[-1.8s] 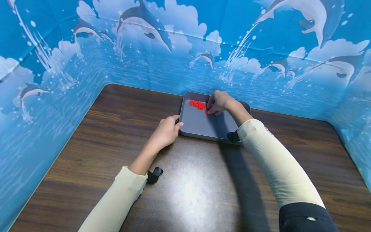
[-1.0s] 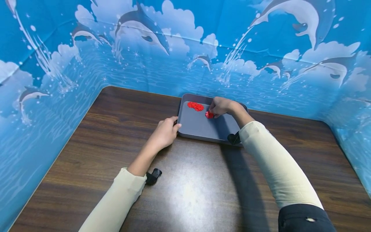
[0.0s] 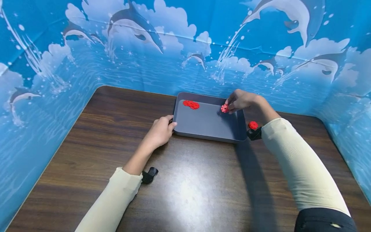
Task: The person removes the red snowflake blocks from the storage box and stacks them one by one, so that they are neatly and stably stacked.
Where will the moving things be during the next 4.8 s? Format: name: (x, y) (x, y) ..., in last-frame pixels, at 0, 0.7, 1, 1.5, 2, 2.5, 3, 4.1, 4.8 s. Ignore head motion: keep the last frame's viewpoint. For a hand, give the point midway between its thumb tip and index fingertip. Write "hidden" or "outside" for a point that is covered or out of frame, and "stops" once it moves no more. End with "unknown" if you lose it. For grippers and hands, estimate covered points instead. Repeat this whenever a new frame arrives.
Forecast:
red snowflake block: (224, 108) (251, 111) (255, 118) (254, 122) stops
right hand: (222, 107) (250, 112) (254, 116) (254, 120) (254, 122) (254, 119) (243, 110) (207, 109) (191, 106)

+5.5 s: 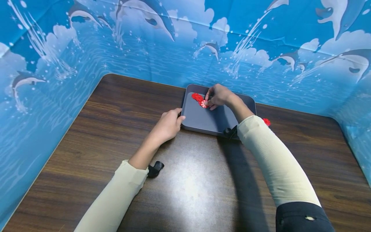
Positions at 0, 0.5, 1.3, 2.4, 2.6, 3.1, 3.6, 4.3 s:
red snowflake block: (204, 104) (205, 102) (211, 96) (231, 95) (236, 98) (250, 100) (261, 107) (269, 118)
right hand: (201, 103) (202, 101) (208, 95) (228, 93) (233, 95) (246, 98) (258, 104) (269, 115)

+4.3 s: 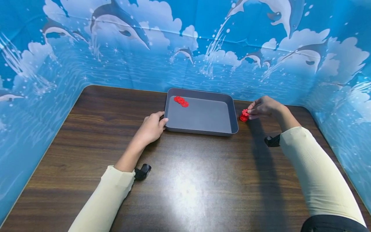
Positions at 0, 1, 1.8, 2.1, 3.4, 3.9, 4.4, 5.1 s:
right hand: (245, 111) (244, 114) (241, 107) (231, 102) (186, 103) (181, 105) (181, 106) (186, 105)

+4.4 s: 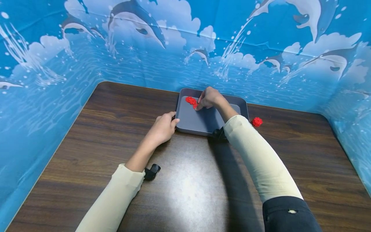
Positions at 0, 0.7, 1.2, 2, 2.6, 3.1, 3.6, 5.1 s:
red snowflake block: (195, 106) (201, 107) (212, 109) (237, 105) (251, 108) (258, 112) (260, 118) (257, 121)
right hand: (193, 107) (198, 107) (210, 106) (234, 104) (248, 105) (257, 110) (258, 116) (260, 117)

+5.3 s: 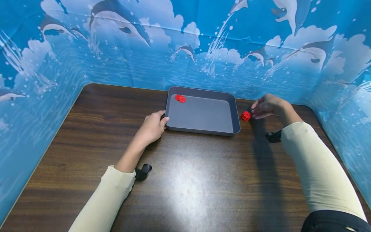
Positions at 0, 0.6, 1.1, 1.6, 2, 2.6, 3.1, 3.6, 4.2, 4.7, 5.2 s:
red snowflake block: (182, 99) (182, 99) (182, 99) (182, 99) (182, 99) (182, 99) (181, 100) (182, 103) (184, 103) (194, 100) (210, 99)
right hand: (249, 110) (243, 104) (228, 100) (213, 99) (199, 102) (185, 101) (177, 101) (179, 105) (180, 102) (190, 100) (206, 98)

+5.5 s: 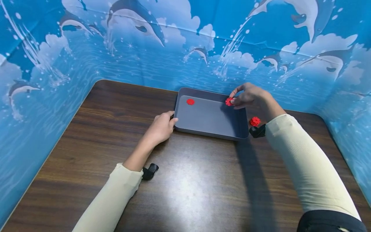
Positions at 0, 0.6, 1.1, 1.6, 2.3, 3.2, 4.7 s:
red snowflake block: (230, 102) (247, 104) (259, 115) (257, 118) (256, 119) (256, 119) hidden
right hand: (226, 100) (246, 102) (257, 113) (255, 117) (256, 117) (253, 113) (210, 99)

